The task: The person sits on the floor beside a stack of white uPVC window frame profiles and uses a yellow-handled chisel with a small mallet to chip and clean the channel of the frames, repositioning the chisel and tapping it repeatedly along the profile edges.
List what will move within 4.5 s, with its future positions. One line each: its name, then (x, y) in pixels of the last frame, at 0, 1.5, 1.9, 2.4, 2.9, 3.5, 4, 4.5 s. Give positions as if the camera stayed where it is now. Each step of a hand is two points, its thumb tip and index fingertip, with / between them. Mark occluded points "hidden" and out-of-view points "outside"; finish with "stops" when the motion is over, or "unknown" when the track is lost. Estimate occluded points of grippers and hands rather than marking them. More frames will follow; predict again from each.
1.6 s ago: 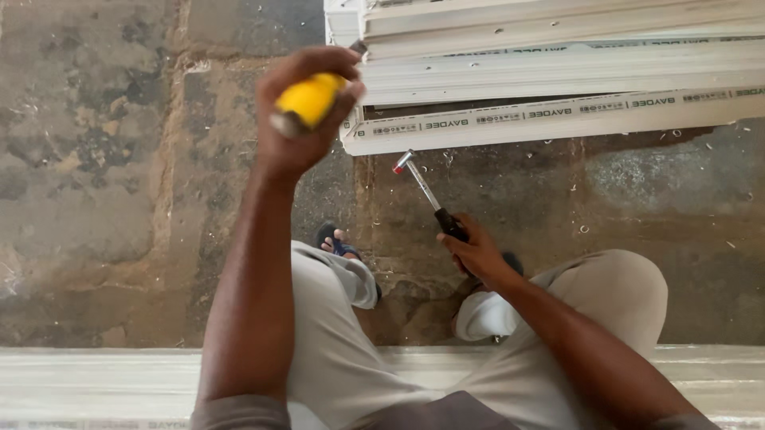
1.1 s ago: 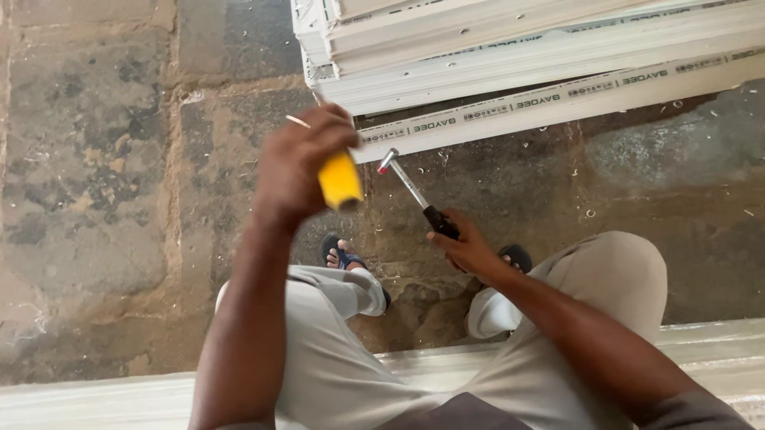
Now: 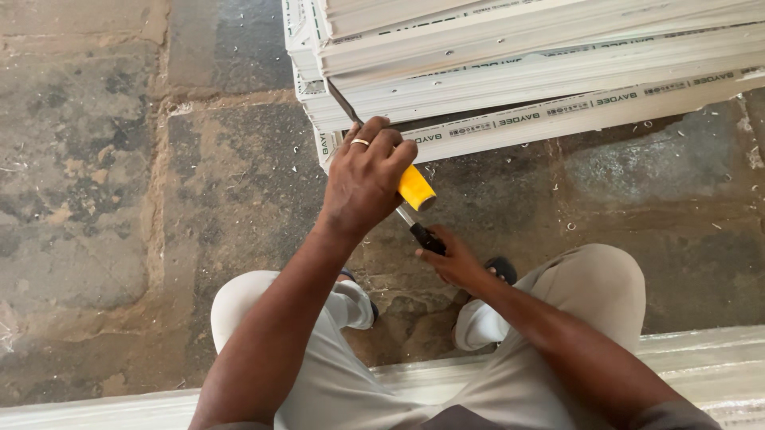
yellow-handled chisel: (385, 155) (396, 132) (404, 136) hidden hidden (408, 133) (399, 134) (399, 137)
small red-tipped mallet with black grip: (411, 223) (519, 276) (487, 244) (458, 247) (444, 261) (438, 278) stops
left hand: (404, 171)/(408, 151) (415, 142)/(412, 128) (416, 134)/(419, 123) unknown
right hand: (417, 252)/(422, 234) (468, 302)/(472, 292) (462, 280)/(467, 272) (449, 255)/(442, 267) (444, 278)/(443, 282) (433, 300)/(435, 300) (429, 303)/(433, 304) (428, 306)/(429, 305)

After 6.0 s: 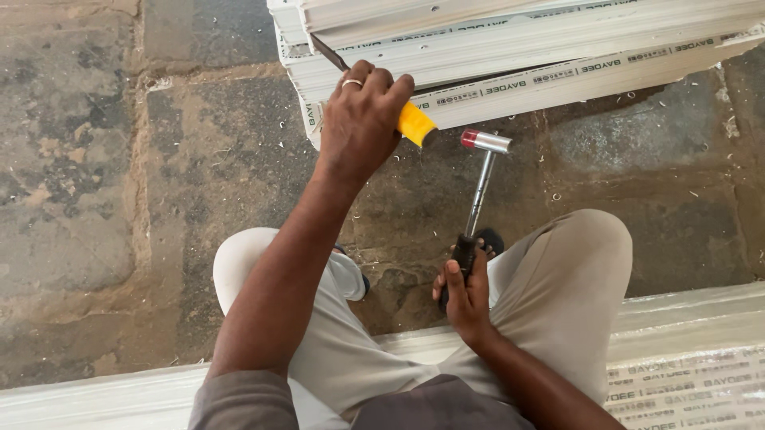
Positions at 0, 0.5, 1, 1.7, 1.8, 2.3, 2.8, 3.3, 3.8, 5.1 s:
yellow-handled chisel: (380, 96) (378, 97) (377, 94) (378, 100) (377, 99) (398, 103) (391, 92) (391, 92) (391, 87) (383, 95)
small red-tipped mallet with black grip: (472, 221) (461, 229) (505, 230) (499, 222) (490, 219) (477, 228) (468, 228) (467, 228) (607, 254) (483, 218)
left hand: (399, 109)/(403, 87) (398, 110)/(402, 83) (392, 109)/(399, 83) (397, 116)/(399, 89) (396, 114)/(398, 88) (409, 109)/(427, 90) (405, 97)/(416, 77) (407, 96)/(419, 77) (408, 92)/(419, 73) (401, 107)/(414, 81)
right hand: (451, 265)/(452, 253) (446, 273)/(450, 258) (461, 269)/(471, 250) (461, 267)/(466, 250) (459, 264)/(461, 249) (468, 245)/(462, 254) (462, 247)/(451, 252) (461, 248)/(449, 252) (514, 276)/(519, 253) (457, 263)/(459, 248)

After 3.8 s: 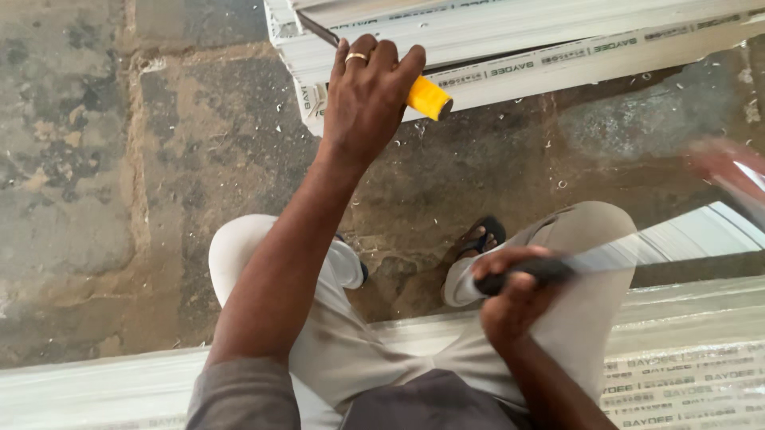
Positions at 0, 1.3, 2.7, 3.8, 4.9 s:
yellow-handled chisel: (382, 69) (373, 79) (371, 74) (364, 79) (205, 41)
small red-tipped mallet with black grip: (610, 253) (481, 210) (612, 271) (527, 198) (439, 207)
left hand: (402, 75)/(412, 55) (394, 91)/(407, 63) (389, 85)/(401, 58) (385, 96)/(395, 71) (234, 17)/(199, 11)
right hand: (509, 275)/(517, 249) (452, 258)/(455, 241) (479, 264)/(485, 251) (472, 240)/(473, 233) (428, 234)/(428, 239)

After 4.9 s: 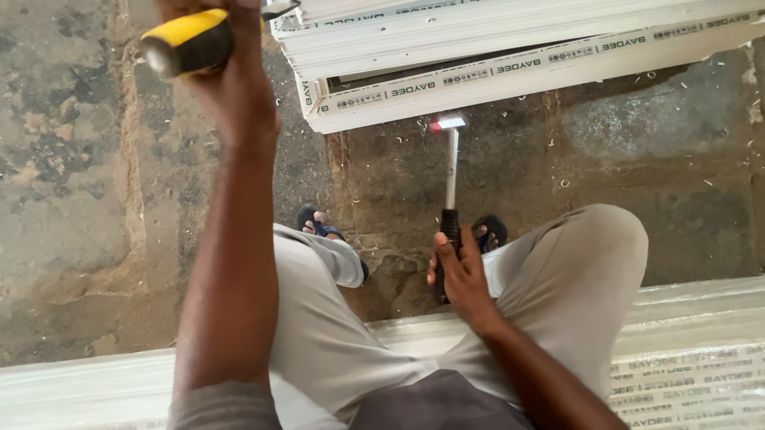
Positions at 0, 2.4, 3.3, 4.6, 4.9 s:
yellow-handled chisel: (215, 33) hidden (276, 64) hidden (236, 135)
small red-tipped mallet with black grip: (451, 205) (439, 66) (423, 170) hidden (389, 153)
right hand: (440, 233)/(439, 238) (475, 130)/(476, 89) (417, 199)/(422, 203) (326, 180)/(337, 181) (392, 188)/(402, 185)

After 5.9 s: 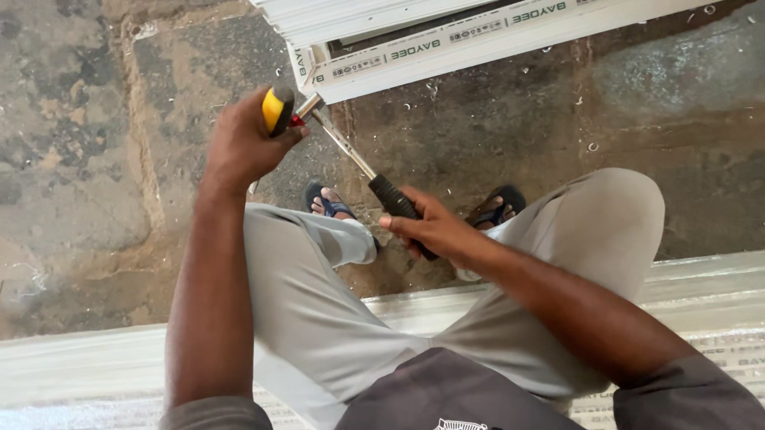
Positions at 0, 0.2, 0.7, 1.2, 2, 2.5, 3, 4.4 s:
yellow-handled chisel: (274, 122) (274, 118) (273, 91) (364, 13) outside outside outside (233, 8)
small red-tipped mallet with black grip: (363, 167) (361, 165) (388, 146) (428, 106) (428, 107) (427, 111) (427, 113) (418, 126)
left hand: (307, 134)/(285, 107) (304, 131)/(284, 104) (300, 89)/(272, 68) (386, 3)/outside outside outside outside outside
right hand: (383, 222)/(391, 215) (381, 216)/(390, 211) (395, 193)/(401, 187) (415, 147)/(427, 144) (417, 155)/(426, 148) (417, 159)/(428, 152) (415, 162)/(427, 156) (410, 174)/(423, 165)

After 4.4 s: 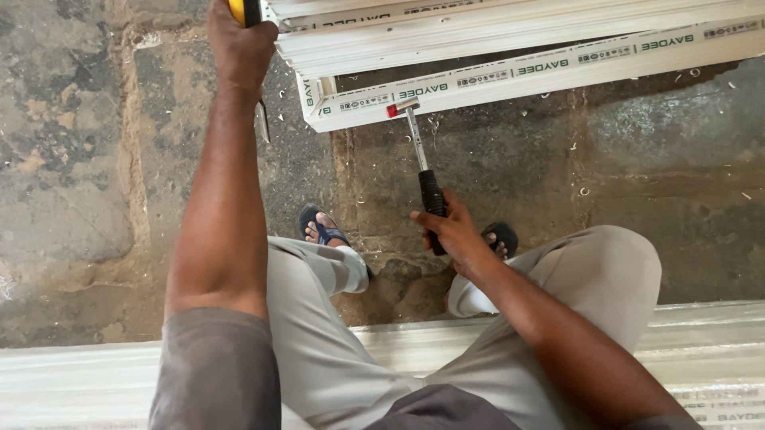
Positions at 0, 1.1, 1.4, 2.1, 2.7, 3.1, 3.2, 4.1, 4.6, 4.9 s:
yellow-handled chisel: (251, 42) (276, 41) (276, 46) (278, 44) (281, 54) (278, 51) (278, 53) (215, 40) (217, 75) (234, 87)
small red-tipped mallet with black grip: (424, 167) (442, 150) (386, 8) (374, 56) (386, 35) outside outside (415, 236) (425, 219) (423, 220)
left hand: (270, 23)/(252, 1) (300, 36)/(287, 15) (301, 38)/(284, 3) (303, 44)/outside (300, 44)/outside (299, 45)/outside (297, 45)/outside (236, 28)/outside (232, 83)/(201, 64) (249, 101)/(224, 85)
right hand: (414, 214)/(426, 205) (502, 75)/(497, 69) outside (458, 17)/outside outside unknown

